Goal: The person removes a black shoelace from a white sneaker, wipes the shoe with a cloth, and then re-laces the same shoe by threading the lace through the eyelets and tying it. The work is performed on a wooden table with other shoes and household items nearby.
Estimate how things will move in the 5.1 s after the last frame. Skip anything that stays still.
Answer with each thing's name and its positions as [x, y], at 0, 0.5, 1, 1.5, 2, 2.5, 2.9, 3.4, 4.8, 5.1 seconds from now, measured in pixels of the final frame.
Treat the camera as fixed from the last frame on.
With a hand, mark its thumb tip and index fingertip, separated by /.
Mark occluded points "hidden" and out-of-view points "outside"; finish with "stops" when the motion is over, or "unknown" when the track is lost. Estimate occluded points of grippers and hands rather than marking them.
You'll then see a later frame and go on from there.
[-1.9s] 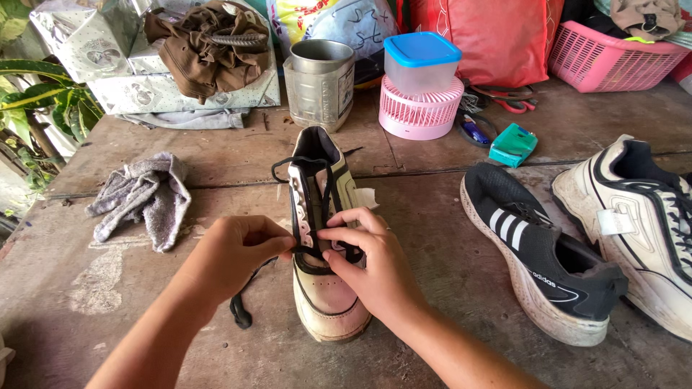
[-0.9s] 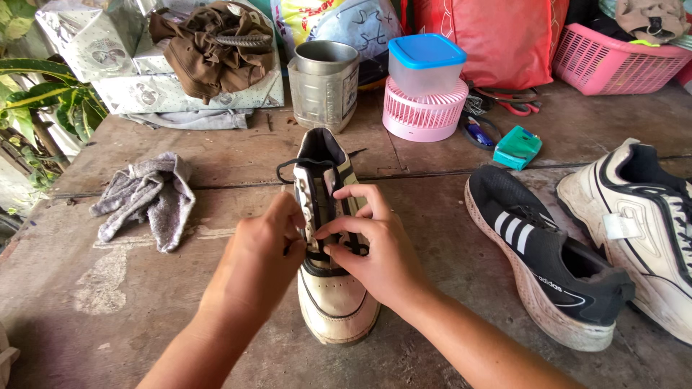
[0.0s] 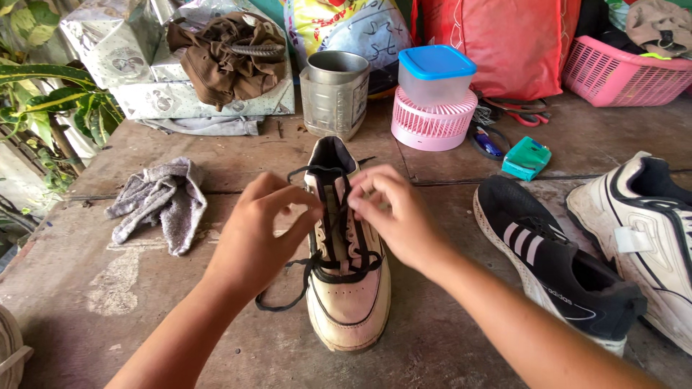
black shoelace: [317, 259] [313, 219] [311, 223] [311, 208] [359, 204] [355, 207] [350, 212] [371, 218] [347, 194] [384, 176]
left hand: [321, 218]/[317, 207] [271, 113]/[290, 121] [289, 159]/[297, 167] [328, 80]/[344, 85] [342, 155]/[357, 172] [370, 134]/[373, 137] [343, 126]/[345, 131] [326, 101]/[332, 105] [335, 124]/[334, 136] [346, 183]/[313, 154]
right hand: [349, 203]/[352, 200] [330, 226]/[346, 167] [351, 188]/[351, 182] [397, 223]/[384, 233] [394, 149]/[385, 144] [359, 164]/[383, 105] [362, 149]/[370, 114] [373, 117]/[358, 132] [343, 149]/[332, 161] [377, 106]/[368, 117]

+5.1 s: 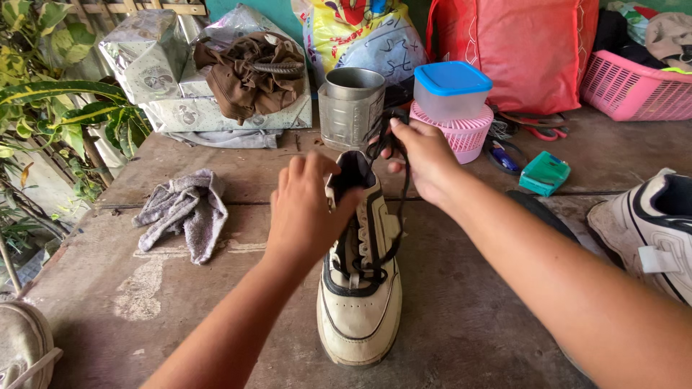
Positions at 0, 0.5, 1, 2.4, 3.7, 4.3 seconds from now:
black shoelace: [398, 189] [395, 165] [402, 138] [382, 177] [361, 216] [370, 242]
white sneaker with black trim: [358, 264] [372, 268] stops
left hand: [361, 195]/[330, 168] [372, 260]/[363, 194] [387, 194]/[378, 180] [385, 153]/[384, 174] [346, 220]/[351, 211] [283, 150]/[286, 154]
right hand: [391, 121]/[383, 132] [416, 113]/[406, 121] [424, 71]/[413, 81] [402, 157]/[393, 152] [399, 213]/[392, 187] [446, 195]/[440, 192]

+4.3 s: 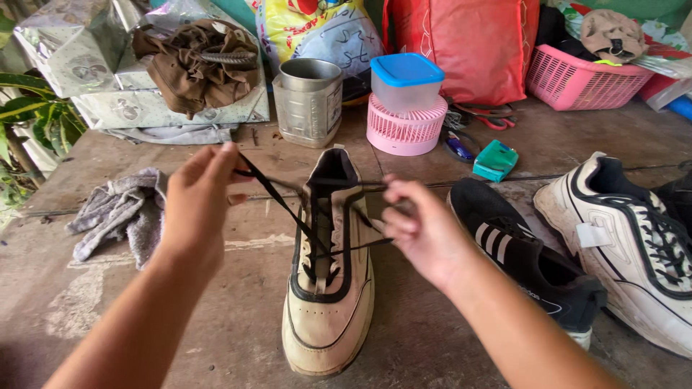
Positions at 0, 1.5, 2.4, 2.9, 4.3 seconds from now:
black shoelace: [324, 238] [354, 243] [355, 239] [356, 236] [346, 254]
left hand: [227, 149]/[231, 153] [328, 243]/[321, 239] [361, 217]/[368, 224] [324, 196]/[338, 205] [318, 249]/[329, 244]
right hand: [396, 186]/[390, 183] [454, 165]/[431, 134] [394, 178]/[388, 181] [380, 187]/[361, 191] [358, 235]/[363, 234]

